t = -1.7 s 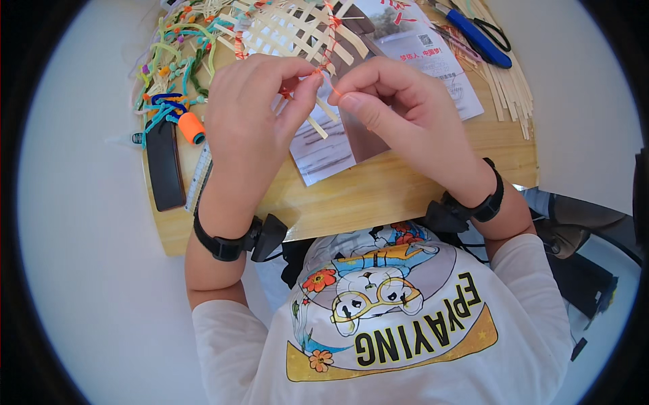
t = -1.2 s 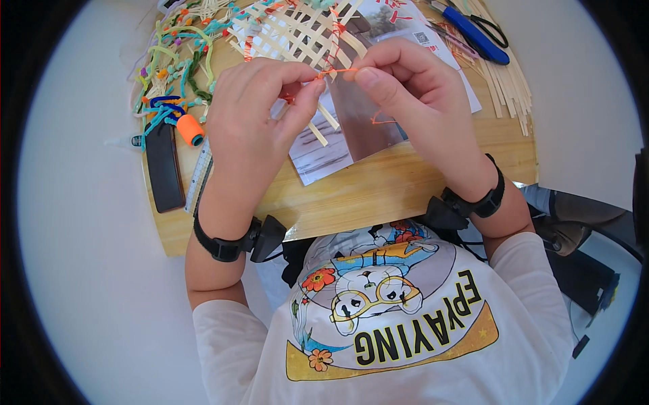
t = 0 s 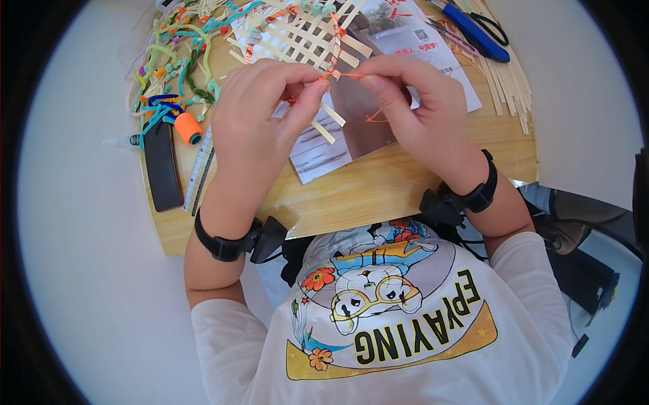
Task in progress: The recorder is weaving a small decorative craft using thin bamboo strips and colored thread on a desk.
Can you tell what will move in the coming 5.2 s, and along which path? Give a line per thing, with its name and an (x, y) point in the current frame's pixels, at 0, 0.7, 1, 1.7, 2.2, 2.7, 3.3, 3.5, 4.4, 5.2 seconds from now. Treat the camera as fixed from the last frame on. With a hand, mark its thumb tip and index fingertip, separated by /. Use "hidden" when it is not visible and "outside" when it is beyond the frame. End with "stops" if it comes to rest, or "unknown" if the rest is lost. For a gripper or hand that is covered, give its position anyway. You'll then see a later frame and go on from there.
woven bamboo lattice with ring: (292, 46) (290, 43) (292, 48) (282, 51) (306, 57) (294, 73) (304, 121) (304, 118) (320, 135) (322, 128)
orange thread with needle: (359, 76) (346, 121) (347, 121) (348, 121) (349, 121) hidden hidden hidden (373, 113) (379, 98)
left hand: (321, 88)/(313, 80) (310, 84)/(304, 77) (322, 88)/(315, 80) (318, 95)/(309, 85) (327, 99)/(320, 90) (330, 101)/(309, 69) (318, 89)/(321, 79) (312, 78)/(312, 71) (310, 85)/(321, 80) (312, 77)/(314, 71)
right hand: (362, 86)/(358, 78) (350, 95)/(350, 60) (334, 103)/(346, 69) (339, 96)/(332, 80) (347, 84)/(337, 90) (341, 93)/(332, 93) (342, 115)/(336, 119) (346, 117)/(339, 112) (384, 110)/(368, 104) (400, 113)/(385, 96)

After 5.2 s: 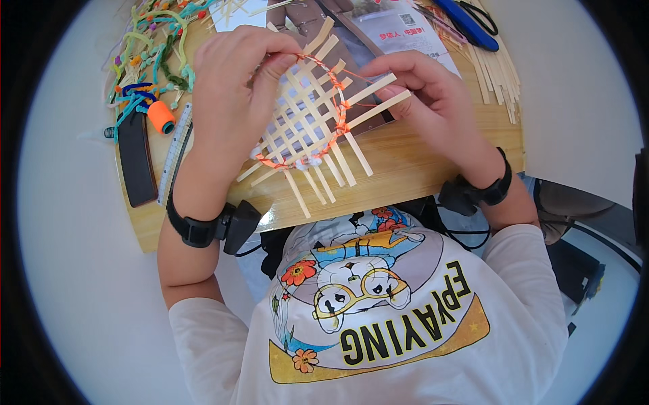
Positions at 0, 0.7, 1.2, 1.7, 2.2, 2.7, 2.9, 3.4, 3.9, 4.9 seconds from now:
woven bamboo lattice with ring: (299, 111) (306, 117) (310, 119) (294, 88) (296, 39) (298, 74) (291, 74) (311, 27) (294, 26) (278, 26)
orange thread with needle: (362, 79) (362, 94) (370, 92) hidden hidden hidden hidden hidden (333, 84) (361, 66)
left hand: (290, 56)/(293, 50) (286, 69)/(302, 63) (293, 72)/(308, 65) (322, 89)/(304, 74) (321, 90)/(317, 66) (326, 92)/(315, 61) (322, 91)/(315, 64) (310, 101)/(344, 81) (300, 93)/(344, 61) (292, 94)/(337, 68)
right hand: (384, 95)/(369, 77) (378, 91)/(367, 87) (375, 80)/(350, 68) (331, 61)/(320, 68) (339, 52)/(326, 53) (337, 66)/(323, 69) (334, 69)/(321, 72) (352, 66)/(339, 63) (334, 98)/(331, 85) (369, 75)/(369, 60)

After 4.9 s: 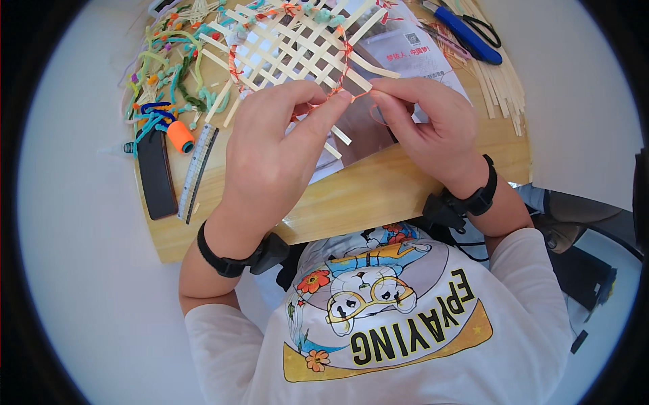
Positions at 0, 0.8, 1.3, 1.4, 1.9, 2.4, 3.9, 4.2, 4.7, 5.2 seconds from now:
woven bamboo lattice with ring: (289, 56) (308, 55) (331, 60) (323, 63) (329, 71) (338, 69) (294, 49) (287, 49) (322, 52) (328, 57)
orange thread with needle: (368, 93) (366, 99) (355, 116) (353, 118) hidden hidden (416, 30) (423, 25) (365, 83) (340, 99)
left hand: (305, 120)/(346, 97) (309, 107)/(325, 96) (329, 119)/(333, 86) (334, 122)/(333, 88) (335, 129)/(330, 108) (329, 119)/(326, 102) (239, 70)/(248, 59) (234, 72)/(241, 60) (285, 96)/(281, 67) (311, 107)/(302, 76)
right hand: (377, 101)/(375, 87) (367, 85)/(353, 69) (357, 97)/(346, 101) (357, 96)/(343, 99) (349, 107)/(344, 104) (347, 108)/(340, 102) (541, 33)/(537, 40) (540, 36)/(533, 17) (399, 57)/(383, 51) (350, 82)/(340, 75)

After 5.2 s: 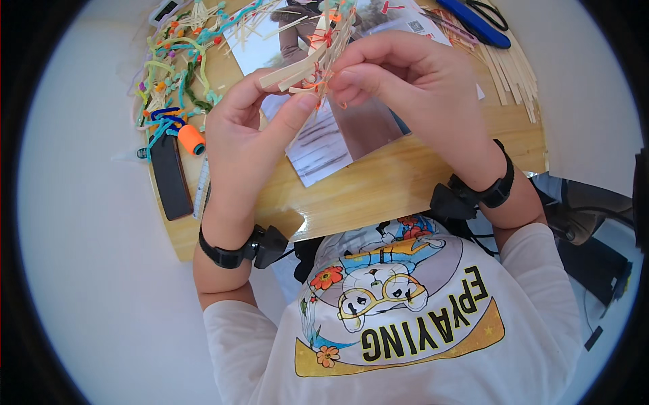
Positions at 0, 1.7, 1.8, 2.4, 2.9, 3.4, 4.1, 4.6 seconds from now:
woven bamboo lattice with ring: (324, 53) (292, 57) (293, 54) (325, 19) (321, 18) (318, 21) (321, 20) (310, 35)
orange thread with needle: (340, 93) (322, 99) (313, 102) (378, 146) (366, 107) (360, 109) (345, 110) (342, 114)
left hand: (312, 103)/(301, 74) (304, 103)/(311, 89) (297, 95)/(302, 85) (406, 271)/(411, 268) (390, 205)/(404, 184) (281, 87)/(293, 78) (296, 68)/(296, 53) (315, 79)/(315, 71)
right hand: (347, 75)/(337, 69) (329, 96)/(323, 85) (334, 86)/(335, 98) (353, 41)/(357, 61) (359, 39)/(349, 35) (359, 37)/(348, 34) (358, 42)/(350, 41) (348, 45)/(341, 46)

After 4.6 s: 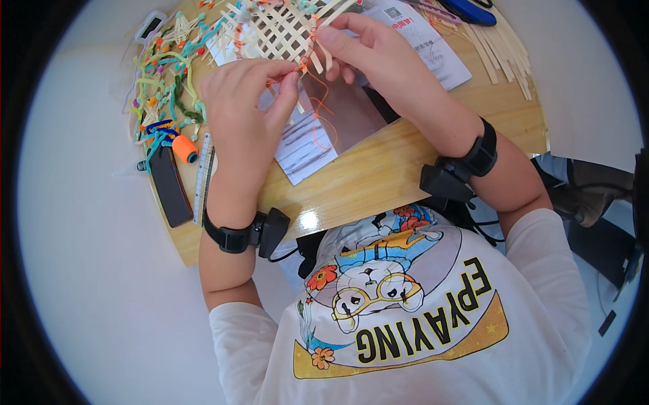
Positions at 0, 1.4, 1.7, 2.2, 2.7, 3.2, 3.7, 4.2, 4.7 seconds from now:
woven bamboo lattice with ring: (281, 35) (313, 43) (293, 46) (308, 52) (270, 47) (244, 42) (257, 45) (247, 42) (285, 39)
orange thread with needle: (321, 109) (324, 98) (323, 100) (303, 94) (319, 48) outside outside outside (333, 77)
left hand: (291, 79)/(290, 71) (297, 86)/(284, 67) (306, 92)/(287, 65) (290, 103)/(280, 67) (204, 77)/(220, 58) (182, 74)/(196, 56) (211, 72)/(218, 58) (201, 69)/(209, 58) (265, 85)/(256, 62)
right hand: (318, 40)/(315, 43) (321, 77)/(315, 75) (315, 83)/(312, 81) (317, 96)/(306, 91) (353, 44)/(342, 54) outside/(464, 3) outside outside (361, 56)/(335, 41)

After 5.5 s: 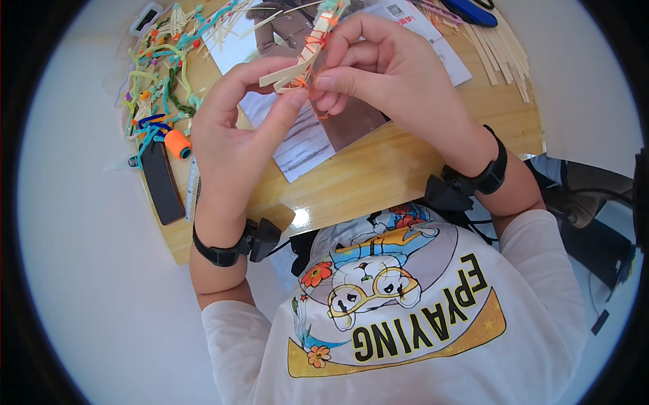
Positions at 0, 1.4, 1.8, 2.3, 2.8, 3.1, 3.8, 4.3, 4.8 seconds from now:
woven bamboo lattice with ring: (314, 49) (286, 48) (289, 47) (283, 45) (288, 41) (316, 21) (317, 16) (307, 38) (289, 50)
orange thread with needle: (319, 101) (307, 87) (306, 86) (304, 85) (302, 83) (237, 93) (337, 155) (348, 156) (324, 125)
left hand: (298, 95)/(287, 66) (299, 96)/(296, 91) (301, 89)/(292, 86) (298, 88)/(296, 81) (290, 89)/(283, 85) (205, 92)/(222, 87) (338, 312)/(336, 316) (358, 299)/(370, 301) (364, 256)/(365, 256)
right hand: (323, 77)/(329, 69) (314, 101)/(310, 62) (315, 99)/(310, 33) (316, 98)/(306, 32) (318, 89)/(316, 48) (339, 45)/(332, 17) (348, 27)/(338, 40) (335, 39)/(332, 51) (352, 181)/(332, 170)

